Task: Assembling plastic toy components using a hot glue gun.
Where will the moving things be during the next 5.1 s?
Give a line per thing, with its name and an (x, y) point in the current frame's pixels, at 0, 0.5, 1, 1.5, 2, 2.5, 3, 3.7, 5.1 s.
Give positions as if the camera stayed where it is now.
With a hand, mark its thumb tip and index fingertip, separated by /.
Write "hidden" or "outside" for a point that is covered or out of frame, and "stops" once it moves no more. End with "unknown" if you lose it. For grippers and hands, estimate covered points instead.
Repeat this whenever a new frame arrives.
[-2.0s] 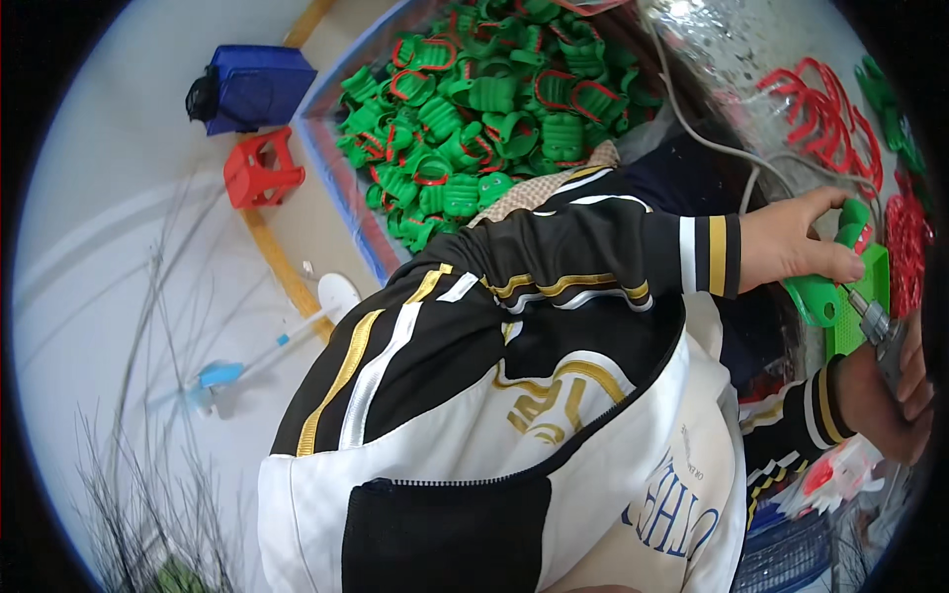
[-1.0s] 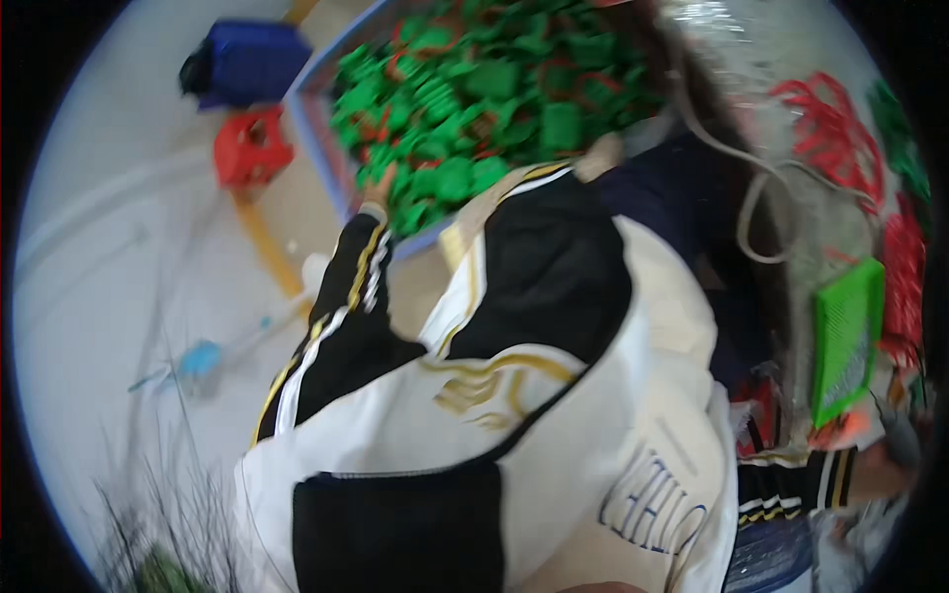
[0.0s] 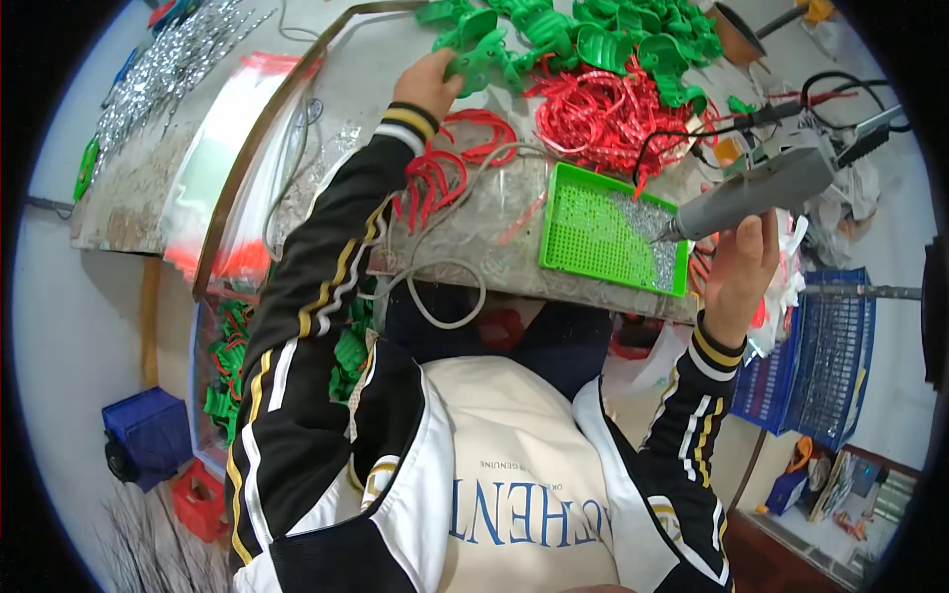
green plastic toy jaw shell: (480, 56) (543, 312) (501, 253) (446, 252) (442, 258) (482, 258) (488, 253) (479, 255) (505, 282)
red U-shaped plastic teeth strip: hidden hidden hidden (483, 121) (467, 115) (466, 228) (495, 213) (502, 215) (510, 238)
gray electric screwdriver: (756, 193) (707, 136) stops
left hand: (457, 77)/(449, 62) (500, 290)/(511, 278) (451, 238)/(519, 220) (400, 232)/(466, 223) (404, 235)/(465, 228) (439, 227)/(494, 221) (462, 247)/(490, 221) (465, 263)/(479, 211) (465, 260)/(531, 257)
right hand: (752, 217)/(742, 177) (699, 245)/(710, 212) (537, 267)/(543, 252) (509, 120)/(520, 111) (478, 99)/(475, 91) (483, 207)/(470, 188) (527, 233)/(529, 223) (524, 234)/(522, 225) (600, 253)/(620, 240)

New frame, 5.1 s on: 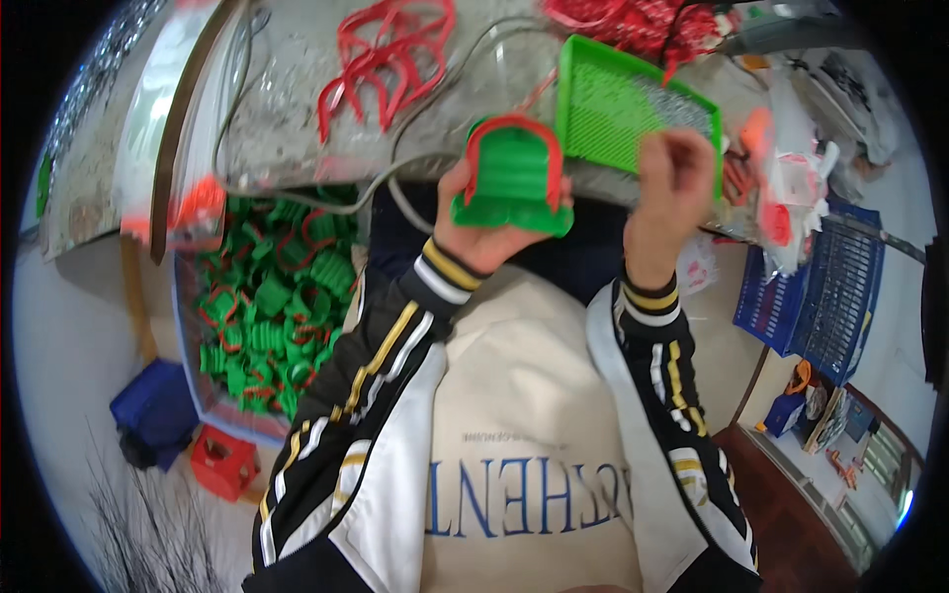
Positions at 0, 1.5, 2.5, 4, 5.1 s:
green plastic toy jaw shell: (512, 178) (573, 228) (556, 219) (559, 216) (534, 201)
red U-shaped plastic teeth strip: (513, 125) (584, 183) (566, 175) (567, 167) (542, 154)
gray electric screwdriver: (786, 30) (787, 111) (720, 98) (743, 162) (728, 103)
left hand: (457, 155)/(540, 147) (542, 201)/(596, 213) (523, 193)/(582, 206) (527, 191)/(584, 200) (489, 171)/(562, 183)
right hand: (631, 144)/(653, 130) (766, 64)/(760, 44) (663, 70)/(671, 66) (694, 130)/(702, 94) (667, 74)/(676, 67)

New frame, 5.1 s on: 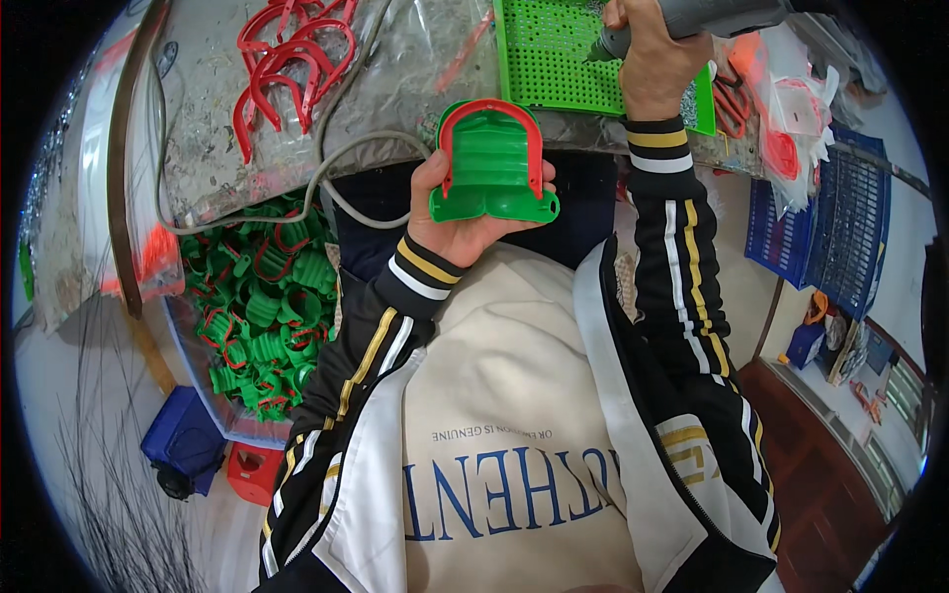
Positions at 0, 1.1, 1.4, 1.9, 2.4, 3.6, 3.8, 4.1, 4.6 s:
green plastic toy jaw shell: (491, 165) (495, 166) (496, 164) (482, 167) (465, 149) (473, 143) (473, 143) (481, 154) (473, 158)
red U-shaped plastic teeth strip: (491, 108) (490, 107) (490, 101) (474, 105) (460, 91) (465, 89) (461, 86) (456, 87) (446, 92)
gray electric screwdriver: (712, 15) (708, 109) (734, 126) (841, 93) outside outside (699, 11) (633, 29) (606, 38)
left hand: (428, 142)/(524, 136) (437, 147)/(514, 133) (426, 147)/(510, 125) (421, 149)/(508, 132) (392, 133)/(489, 116) (407, 119)/(502, 111) stops
right hand: outside (595, 85)/(606, 36) (632, 96)/(628, 51) (756, 31)/outside outside outside outside (459, 16)/outside (438, 39)/(451, 1)

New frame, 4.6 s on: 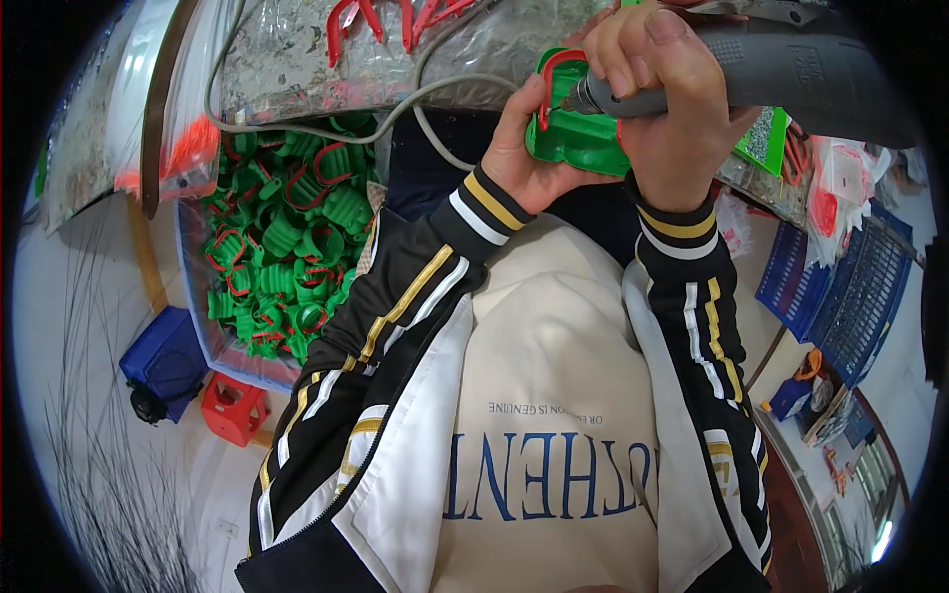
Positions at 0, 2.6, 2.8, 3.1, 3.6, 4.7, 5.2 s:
green plastic toy jaw shell: hidden hidden hidden hidden outside (374, 22) (397, 14)
left hand: (528, 71)/(602, 89) (319, 348)/(300, 363) (264, 328)/(250, 332) (184, 161)/(156, 147) outside (308, 32)/outside (333, 28)/outside

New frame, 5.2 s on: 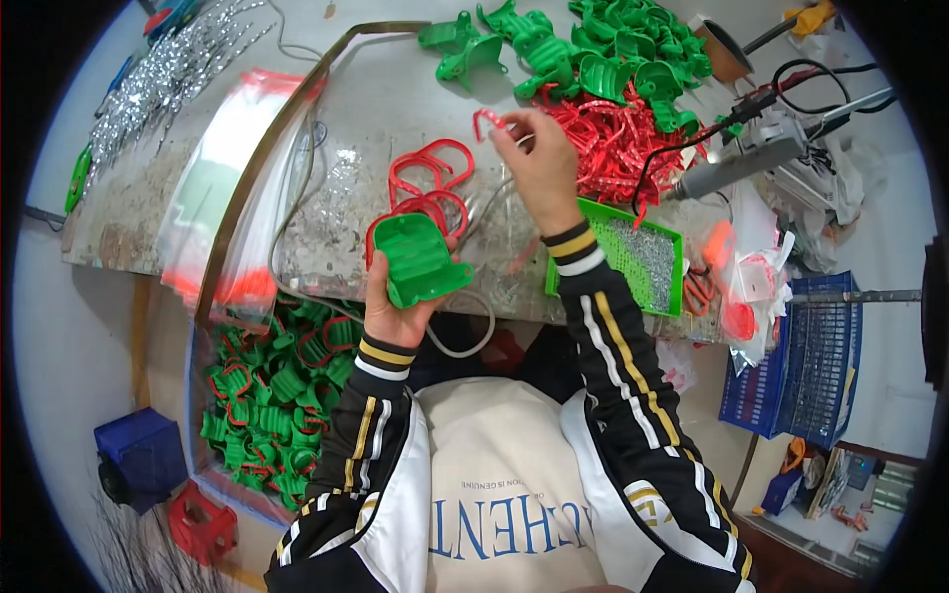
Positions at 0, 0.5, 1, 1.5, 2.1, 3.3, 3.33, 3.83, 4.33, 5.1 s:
green plastic toy jaw shell: (417, 259) (496, 278) (521, 281) (521, 281) (539, 283) (542, 294) (542, 294) (539, 325) (547, 331) (531, 306)
red U-shaped plastic teeth strip: (492, 120) (483, 249) (519, 242) (553, 240) (554, 250) (546, 254) (546, 254) (541, 283) (552, 289) (533, 268)
gray electric screwdriver: (740, 163) (740, 163) (740, 163) (740, 163) (740, 163) (740, 163) (740, 163) (740, 163) (704, 208) (669, 220)
left hand: (374, 251)/(421, 229) (450, 251)/(501, 234) (491, 264)/(531, 253) (501, 277)/(523, 244) (518, 279)/(532, 243) (545, 298)/(536, 248) (544, 298)/(537, 248) (507, 305)/(560, 303) (517, 309)/(569, 315) (495, 288)/(547, 290)
right hand: (497, 138)/(506, 128) (506, 249)/(505, 227) (558, 257)/(558, 242) (577, 256)/(571, 247) (574, 264)/(569, 257) (567, 275)/(567, 268) (567, 275)/(567, 268) (661, 288)/(678, 282) (747, 228)/(724, 171) (644, 209)/(649, 198)

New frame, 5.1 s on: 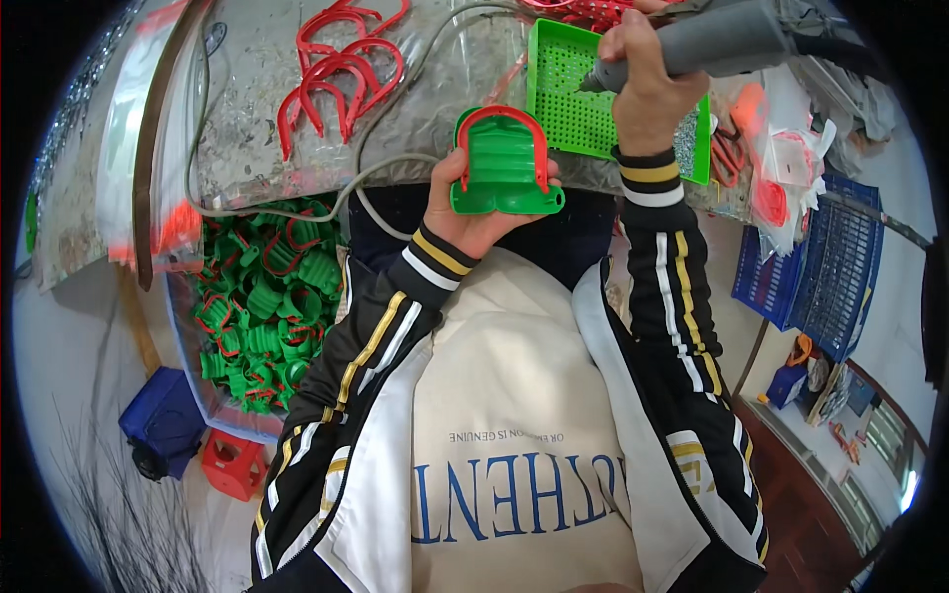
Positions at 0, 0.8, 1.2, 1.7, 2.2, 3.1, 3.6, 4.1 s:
green plastic toy jaw shell: (503, 163) (499, 164) (497, 164) (501, 162) (502, 165) (474, 125) stops
red U-shaped plastic teeth strip: (503, 113) (498, 113) (493, 112) (498, 111) (497, 112) (467, 67) stops
gray electric screwdriver: (709, 40) (673, 39) (712, 54) (698, 43) (638, 30) (720, 18) (659, 33) (662, 33)
left hand: (450, 144)/(528, 139) (446, 146)/(524, 139) (450, 148)/(525, 140) (456, 145)/(529, 139) (456, 145)/(523, 131) (410, 105)/(497, 92) (419, 104)/(500, 92) (422, 110)/(498, 96)
right hand: (661, 27)/(668, 15) (601, 18)/(617, 10) (639, 16)/outside (600, 7)/outside outside outside (588, 15)/(603, 7) (581, 17)/(596, 9)

